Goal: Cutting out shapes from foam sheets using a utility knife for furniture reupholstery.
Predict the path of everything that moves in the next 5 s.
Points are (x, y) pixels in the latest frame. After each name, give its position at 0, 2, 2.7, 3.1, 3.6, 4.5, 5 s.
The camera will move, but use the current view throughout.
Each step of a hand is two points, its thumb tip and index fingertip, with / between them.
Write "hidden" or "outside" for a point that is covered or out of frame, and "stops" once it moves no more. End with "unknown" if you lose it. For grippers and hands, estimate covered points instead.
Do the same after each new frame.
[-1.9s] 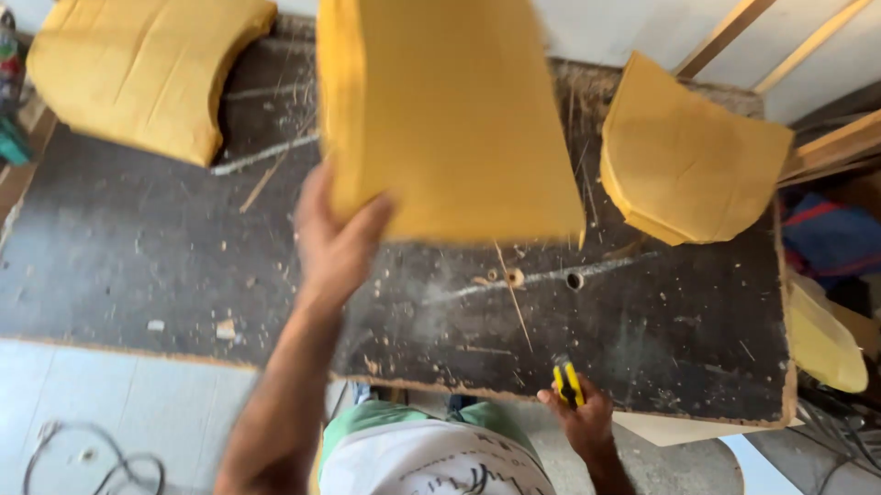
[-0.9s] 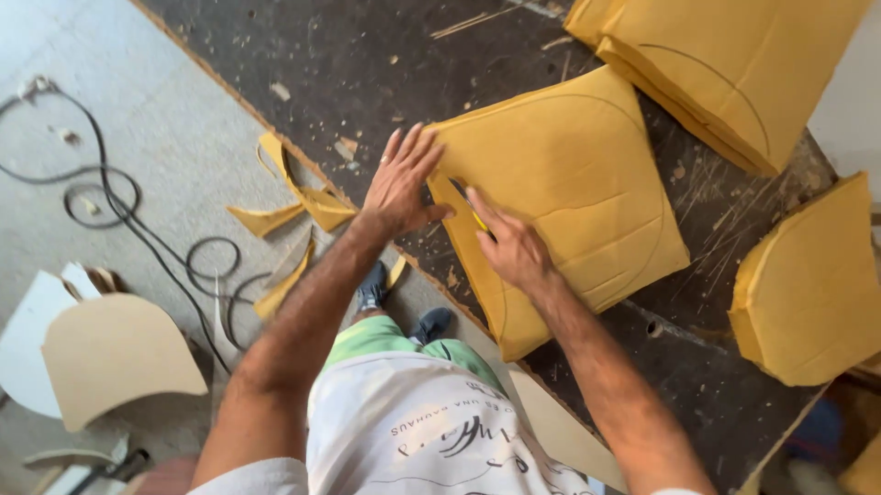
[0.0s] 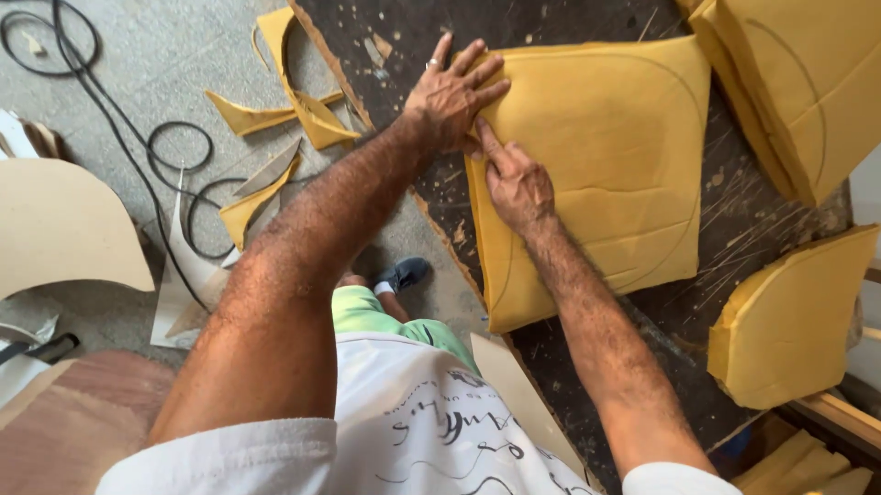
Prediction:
yellow foam sheet with marked outline: (589, 176) hidden (600, 190) (590, 167) (598, 186) (590, 190) (549, 177)
yellow utility knife: (485, 140) (509, 301) (508, 178) (490, 149) (519, 193) (570, 272) (580, 270)
right hand: (492, 164)/(479, 120) (495, 336)/(512, 303) (506, 220)/(516, 176) (499, 186)/(491, 139) (512, 228)/(507, 185) (556, 277)/(586, 254) (565, 272)/(591, 239)

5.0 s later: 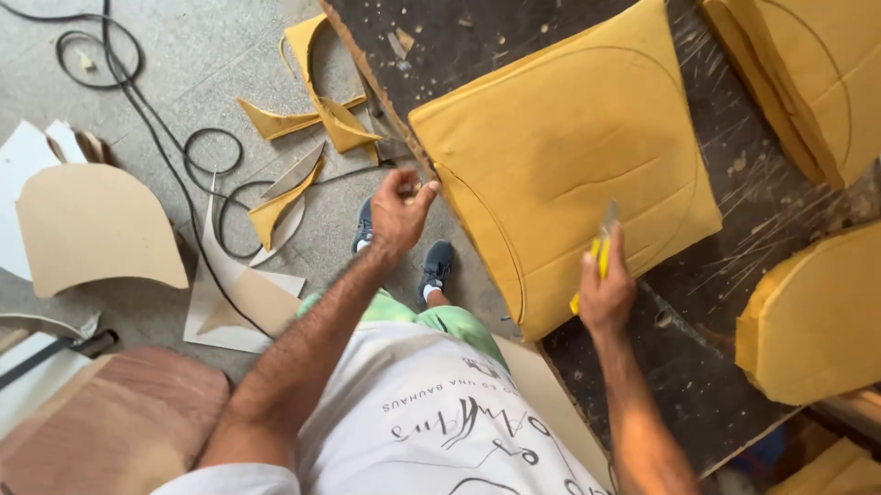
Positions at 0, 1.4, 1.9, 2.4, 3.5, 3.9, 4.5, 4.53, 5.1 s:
yellow foam sheet with marked outline: (567, 168) (518, 194) (520, 197) (522, 199) (531, 177) (530, 168) (538, 172) (538, 174) (543, 184)
yellow utility knife: (599, 257) (413, 191) (412, 192) (413, 196) (471, 270) (480, 312) (663, 205) (654, 215) (590, 278)
crescent-shaped yellow foam strip: hidden hidden hidden hidden (434, 224) (426, 184) (332, 205) stops
left hand: (440, 186)/(421, 170) (404, 170)/(408, 170) (403, 172)/(407, 172) (403, 177)/(408, 178) (460, 223)/(443, 220) (466, 220)/(429, 203) (500, 316)/(477, 291) (494, 313)/(472, 287) (443, 212)/(432, 222)
right hand: (584, 259)/(610, 226) (437, 213)/(418, 187) (428, 213)/(410, 193) (432, 215)/(418, 199) (477, 285)/(472, 263) (484, 324)/(478, 307) (647, 225)/(664, 222) (640, 233)/(658, 230) (575, 292)/(577, 289)

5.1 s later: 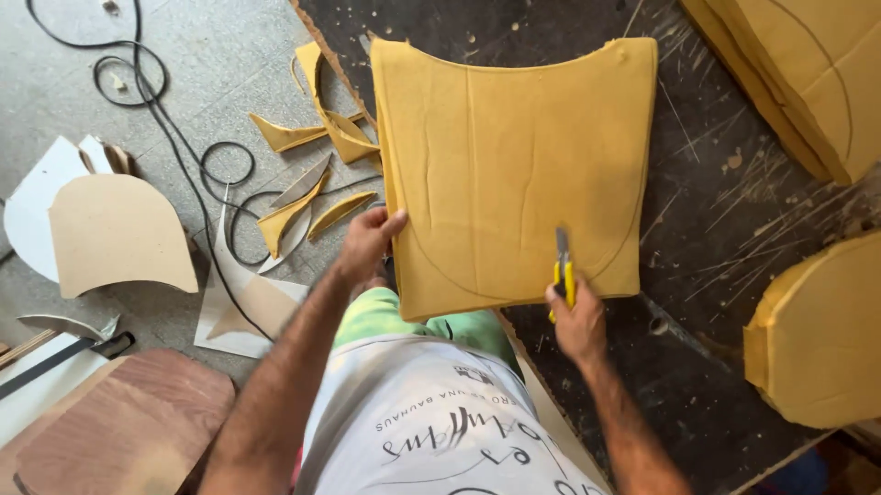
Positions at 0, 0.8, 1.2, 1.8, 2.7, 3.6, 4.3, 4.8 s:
yellow foam sheet with marked outline: (512, 179) (497, 177) (463, 176) (463, 177) (468, 177) (463, 178) (476, 177) (474, 176)
yellow utility knife: (563, 275) (396, 206) (383, 196) (398, 208) (383, 212) (377, 203) (405, 239) (396, 243)
left hand: (410, 208)/(402, 219) (399, 185)/(400, 187) (380, 190)/(387, 193) (377, 194)/(385, 196) (388, 204)/(393, 207) (384, 210)/(388, 213) (394, 216)/(400, 220) (388, 218)/(394, 222)
right hand: (547, 290)/(551, 287) (415, 225)/(392, 193) (397, 213)/(380, 195) (403, 223)/(397, 204) (386, 229)/(385, 211) (388, 229)/(377, 197) (420, 264)/(406, 235) (404, 266)/(394, 240)

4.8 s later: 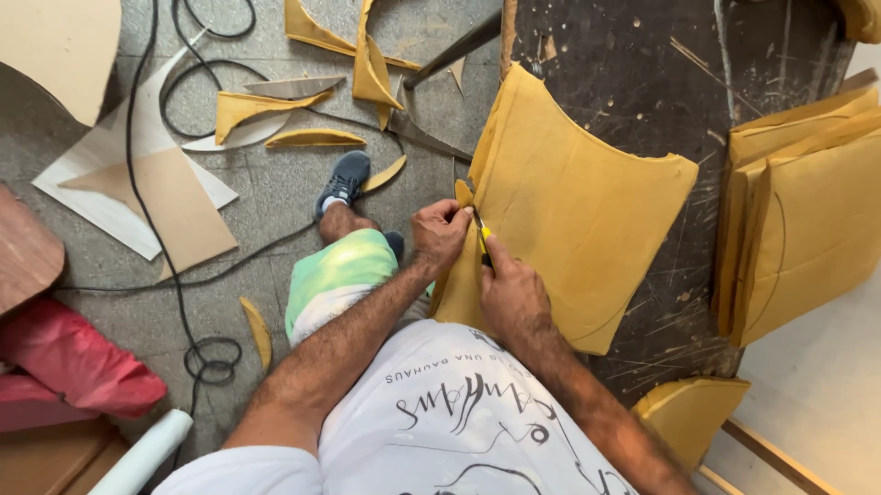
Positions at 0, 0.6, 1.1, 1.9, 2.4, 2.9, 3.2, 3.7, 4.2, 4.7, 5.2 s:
yellow foam sheet with marked outline: (571, 220) (571, 213) (584, 211) (578, 210) (579, 208) (595, 197) (601, 187) (596, 182) stops
yellow utility knife: (485, 241) (482, 252) (492, 242) (488, 256) (528, 272) (522, 235) (500, 223) (486, 220) (482, 208) (509, 265) (482, 240)
yellow foam corner offcut: (457, 261) (453, 260) (460, 251) (456, 247) (457, 247) (468, 197) (469, 197) (465, 195) (462, 190) (460, 200) (455, 198)
left hand: (465, 207)/(466, 213) (461, 204)/(460, 209) (474, 209)/(470, 215) (459, 205)/(455, 214) (461, 200)/(458, 204) (487, 165)/(464, 179) (474, 161)/(463, 179) (474, 161)/(464, 180) (470, 163)/(463, 183) (457, 164)/(451, 184) (452, 160)/(448, 179)
right hand: (483, 265)/(481, 236) (486, 280)/(484, 252) (491, 262)/(491, 234) (489, 276)/(482, 254) (529, 303)/(530, 265) (519, 256)/(533, 219) (496, 247)/(509, 211) (485, 247)/(491, 213) (479, 243)/(483, 207) (506, 297)/(509, 258) (484, 278)/(484, 242)

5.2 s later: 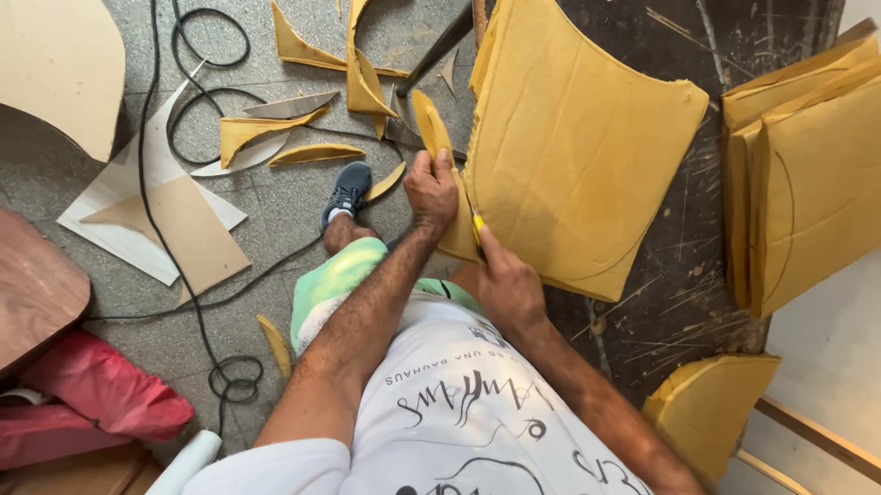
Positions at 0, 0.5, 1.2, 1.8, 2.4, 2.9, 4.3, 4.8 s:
yellow foam sheet with marked outline: (581, 154) (586, 157) (572, 164) (572, 167) (573, 170) (569, 172) (581, 165) (580, 174)
yellow utility knife: (478, 227) (483, 217) (508, 285) (479, 238) (467, 217) (517, 296) (511, 257) (477, 230)
yellow foam corner offcut: (449, 190) (447, 195) (438, 200) (432, 201) (430, 202) (420, 202) (433, 172) (425, 173)
left hand: (441, 152)/(440, 172) (430, 158)/(431, 177) (416, 140)/(420, 159) (407, 140)/(412, 157) (398, 145)/(404, 163) (381, 137)/(390, 156) (465, 206)/(442, 199) (460, 208)/(440, 200)
right hand: (483, 265)/(480, 229) (490, 250)/(486, 215) (519, 316)/(509, 282) (493, 281)/(481, 240) (481, 259)/(469, 224) (526, 327)/(518, 296) (511, 281)/(512, 247) (491, 265)/(481, 231)

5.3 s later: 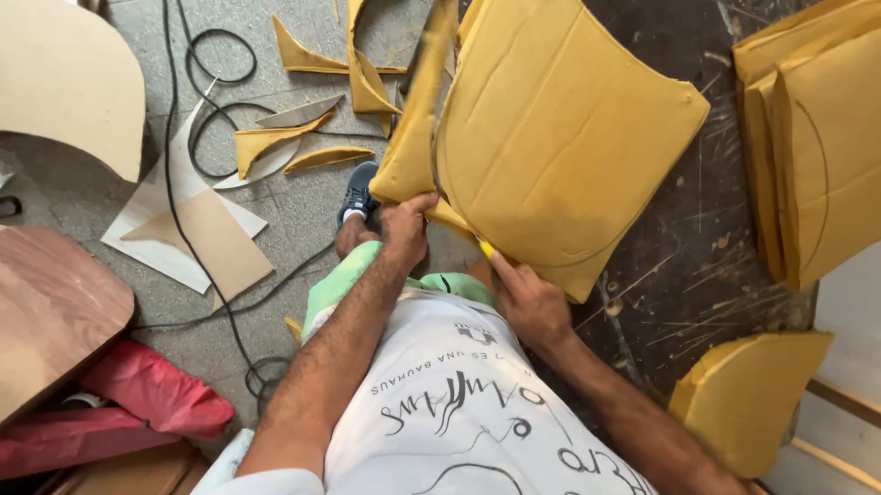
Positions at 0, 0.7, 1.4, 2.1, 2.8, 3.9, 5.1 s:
yellow foam sheet with marked outline: (562, 140) (565, 141) (576, 117) (568, 117) (575, 131) (570, 102) (556, 100)
yellow utility knife: (487, 250) (500, 263) (491, 191) (468, 196) (527, 164) (473, 162) (452, 151)
yellow foam corner offcut: (406, 158) (388, 154) (473, 43) (483, 46) (248, 68) (343, 133) (343, 133)
left hand: (438, 192)/(419, 182) (427, 186)/(413, 177) (471, 80)/(438, 30) (470, 83)/(428, 40) (293, 70)/(234, 92) (449, 146)/(448, 148) (447, 150)/(451, 150)
right hand: (501, 278)/(486, 247) (503, 288)/(504, 256) (493, 215)/(499, 176) (472, 236)/(472, 197) (523, 193)/(537, 166) (489, 196)/(478, 160) (460, 163)/(455, 150)

